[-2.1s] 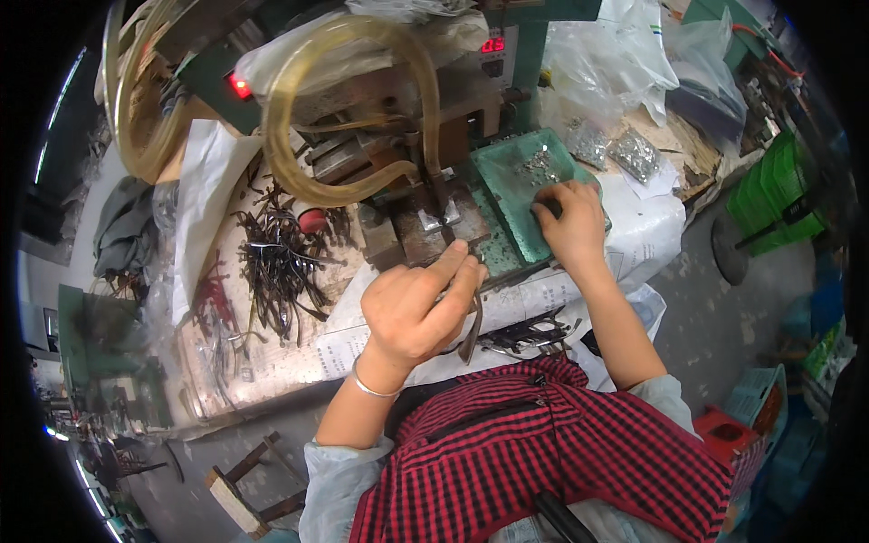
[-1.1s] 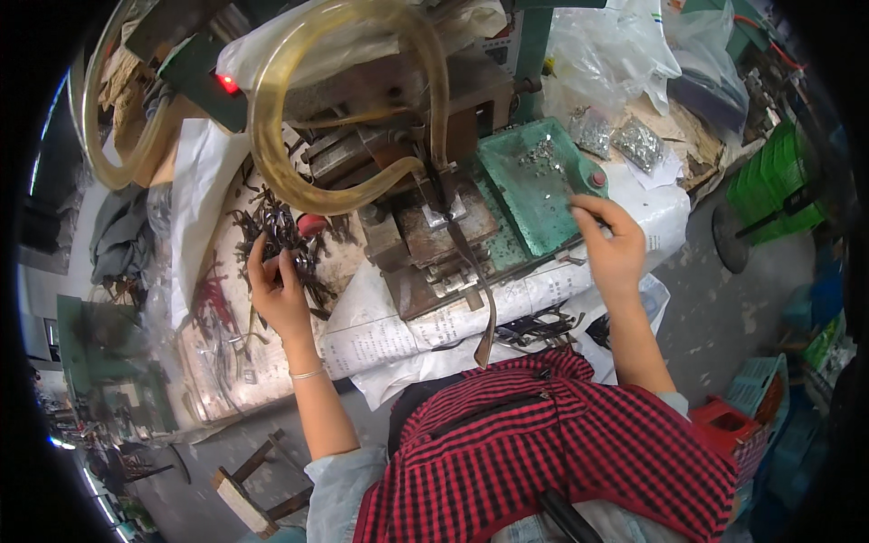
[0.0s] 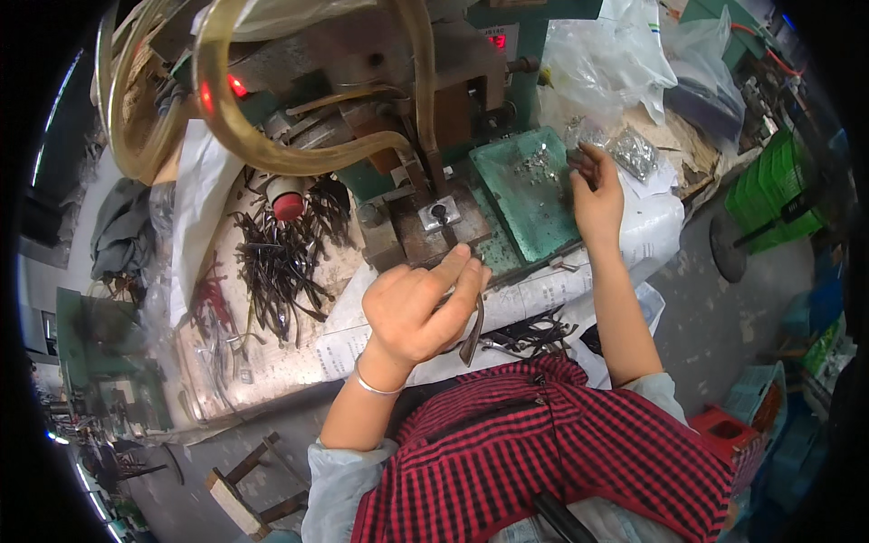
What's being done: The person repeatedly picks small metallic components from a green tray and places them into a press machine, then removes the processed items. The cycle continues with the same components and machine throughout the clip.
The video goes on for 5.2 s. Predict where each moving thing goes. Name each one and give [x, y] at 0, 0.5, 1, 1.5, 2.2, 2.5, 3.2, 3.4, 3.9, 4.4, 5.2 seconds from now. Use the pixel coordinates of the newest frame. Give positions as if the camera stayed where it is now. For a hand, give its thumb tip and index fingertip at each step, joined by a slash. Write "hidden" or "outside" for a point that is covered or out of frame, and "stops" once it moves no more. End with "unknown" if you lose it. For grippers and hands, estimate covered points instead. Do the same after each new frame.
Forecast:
dark eyeglass temple arm: hidden hidden hidden [318, 249] [470, 342] [468, 300] [476, 284] [476, 284] [476, 284] [476, 284] hidden
dark eyeglass temple arm: hidden hidden hidden hidden hidden hidden hidden hidden hidden [290, 260] [478, 297]
left hand: [475, 270]/[476, 267] [417, 323]/[415, 313] [310, 258]/[300, 257] [321, 252]/[317, 249] [439, 268]/[466, 287] [438, 241]/[471, 267] [396, 320]/[398, 318] [305, 259]/[304, 252] [301, 245]/[293, 234] [297, 256]/[301, 260] [473, 263]/[475, 263]
right hand: [573, 176]/[577, 148] [550, 208]/[554, 202] [571, 212]/[570, 201] [468, 197]/[470, 181] [529, 178]/[522, 156] [557, 188]/[552, 173] [544, 207]/[547, 200] [548, 191]/[549, 181] [553, 221]/[551, 211] [449, 205]/[460, 169] [540, 208]/[539, 197]

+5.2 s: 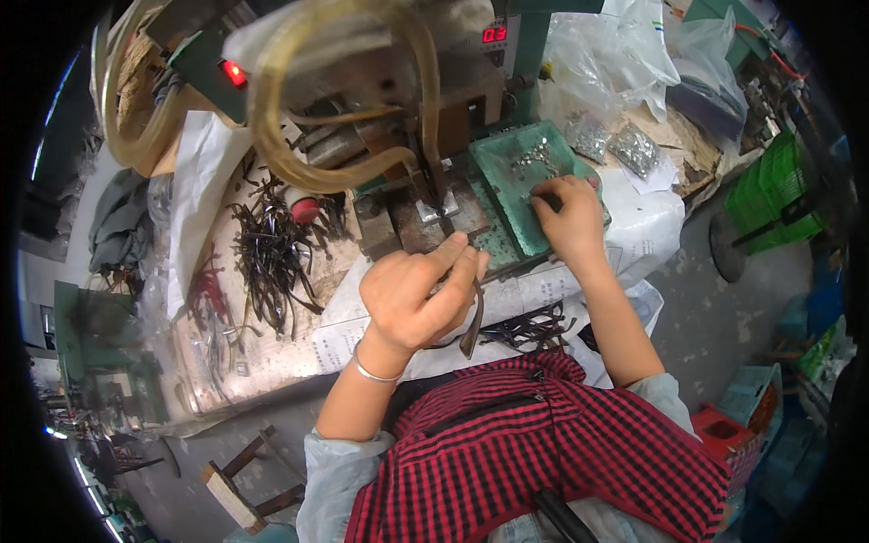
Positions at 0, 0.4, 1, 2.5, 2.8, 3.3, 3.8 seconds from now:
dark eyeglass temple arm: hidden hidden hidden [283, 216] [303, 298] [247, 287] [284, 212]
left hand: [474, 255]/[475, 255] [401, 316]/[399, 304] [309, 214]/[296, 220] [272, 196]/[289, 195] [284, 282]/[301, 273] [257, 266]/[269, 252] [264, 196]/[274, 197]
right hand: [542, 202]/[542, 191] [545, 198]/[547, 193] [568, 208]/[565, 199] [532, 193]/[543, 187] [542, 193]/[548, 189] [522, 172]/[521, 167] [434, 206]/[453, 155]

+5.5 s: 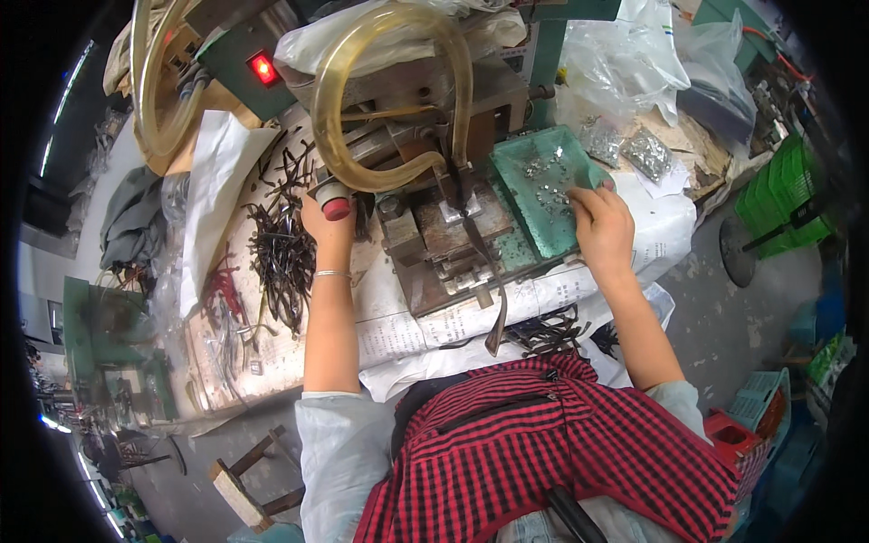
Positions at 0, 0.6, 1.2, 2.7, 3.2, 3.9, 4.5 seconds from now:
dark eyeglass temple arm: hidden [333, 240] [500, 294] [494, 276] [494, 276] hidden hidden
dark eyeglass temple arm: hidden hidden hidden hidden [337, 255] [496, 294] [501, 275]
left hand: [339, 197]/[326, 197] [327, 230]/[330, 226] [495, 270]/[502, 260] [330, 240]/[326, 241] [351, 245]/[341, 241] [501, 260]/[497, 261] [328, 215]/[318, 207]
right hand: [580, 204]/[577, 195] [486, 190]/[492, 161] [532, 189]/[539, 133] [572, 223]/[571, 211] [475, 196]/[492, 159] [582, 215]/[584, 204] [587, 200]/[588, 192]

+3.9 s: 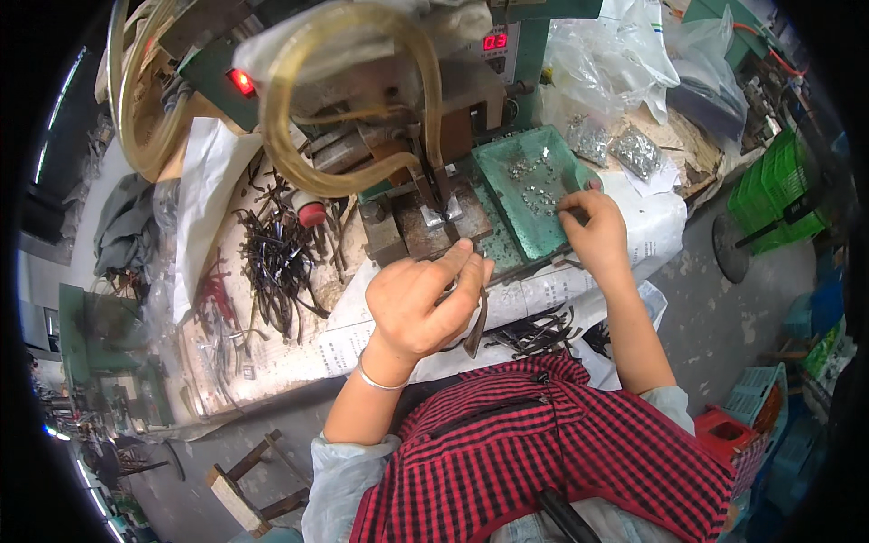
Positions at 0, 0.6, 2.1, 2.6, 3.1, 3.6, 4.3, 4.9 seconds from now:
dark eyeglass temple arm: [482, 296] [487, 277] hidden hidden hidden hidden hidden hidden
dark eyeglass temple arm: hidden hidden [458, 276] [480, 289] [481, 279] [481, 279] hidden hidden
dark eyeglass temple arm: hidden hidden hidden hidden hidden hidden [311, 229] [479, 292]
left hand: [482, 263]/[477, 264] [312, 222]/[301, 215] [470, 268]/[463, 264] [473, 271]/[475, 261] [312, 228]/[302, 227] [318, 257]/[312, 256] [316, 234]/[310, 231] [476, 263]/[472, 265]
right hand: [567, 214]/[568, 203] [571, 199]/[572, 191] [506, 194]/[511, 135] [548, 221]/[555, 215] [553, 195]/[552, 183] [567, 216]/[565, 204] [453, 229]/[462, 169] [570, 188]/[567, 176]

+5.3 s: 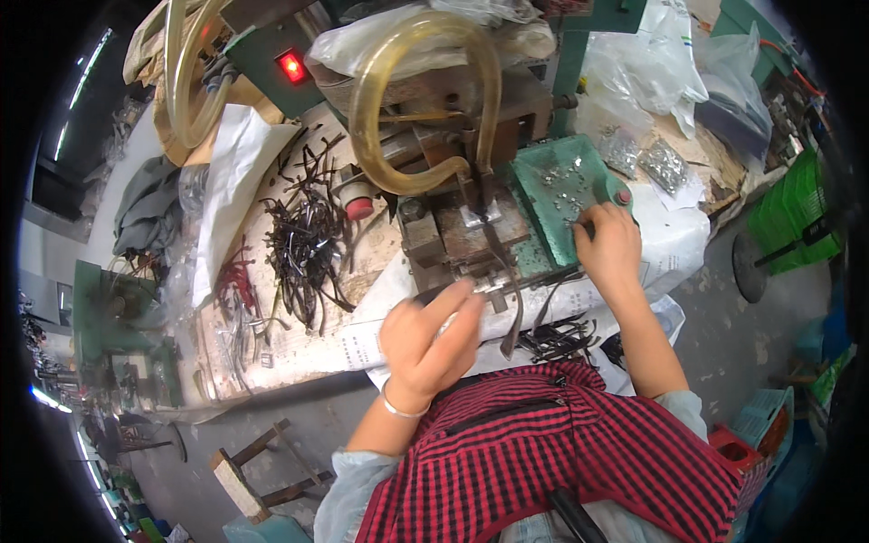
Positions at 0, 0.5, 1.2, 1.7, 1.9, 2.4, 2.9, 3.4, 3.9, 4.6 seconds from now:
dark eyeglass temple arm: hidden hidden [344, 251] [504, 300] [515, 292] [510, 278] [510, 278] [510, 278] hidden hidden
dark eyeglass temple arm: hidden hidden hidden hidden hidden hidden hidden [344, 233] [381, 327] [511, 293]
left hand: [463, 296]/[468, 289] [366, 222]/[350, 220] [355, 236]/[354, 241] [503, 273]/[501, 273] [512, 262]/[508, 266] [477, 310]/[486, 299] [349, 239]/[344, 237] [357, 227]/[355, 226] [428, 272]/[411, 267] [508, 274]/[513, 266]
right hand: [580, 224]/[586, 221] [591, 217]/[593, 208] [495, 196]/[505, 163] [520, 213]/[528, 148] [607, 171]/[623, 145] [575, 227]/[579, 222] [586, 213]/[586, 204] [524, 201]/[523, 186] [486, 211]/[502, 161] [569, 223]/[574, 217]

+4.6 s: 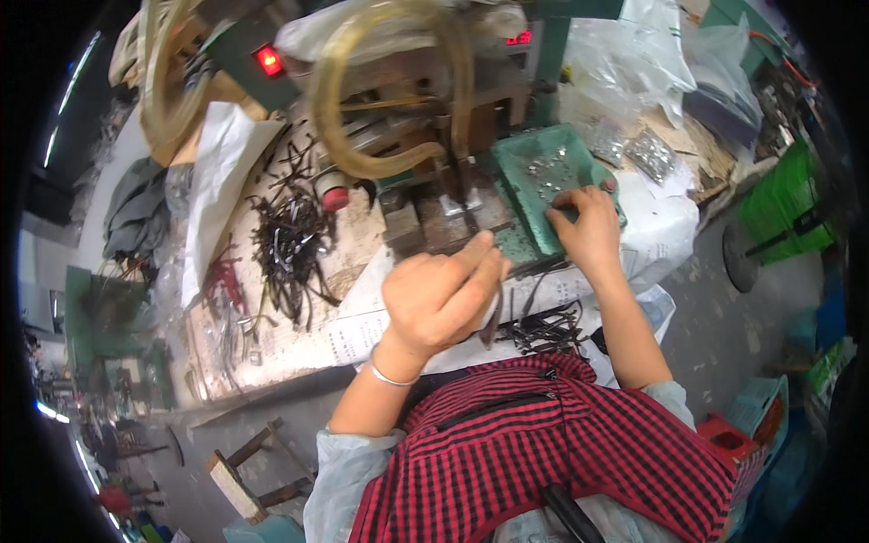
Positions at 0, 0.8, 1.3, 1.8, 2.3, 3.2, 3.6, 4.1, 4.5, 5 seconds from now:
dark eyeglass temple arm: hidden hidden [291, 245] [290, 215] [410, 306] [496, 288] [498, 275] stops
left hand: [494, 265]/[498, 256] [312, 229]/[312, 222] [293, 233]/[292, 228] [301, 194]/[304, 182] [437, 265]/[429, 262] [495, 258]/[499, 253] [432, 295]/[437, 285] [303, 205]/[298, 197] [325, 212]/[317, 209] [310, 234]/[312, 225]
right hand: [557, 214]/[562, 207] [563, 209]/[570, 201] [576, 192]/[579, 184] [466, 196]/[479, 155] [459, 210]/[473, 146] [601, 191]/[605, 174] [592, 202]/[595, 196] [618, 185]/[617, 175] [588, 207]/[587, 193] [469, 195]/[485, 150]

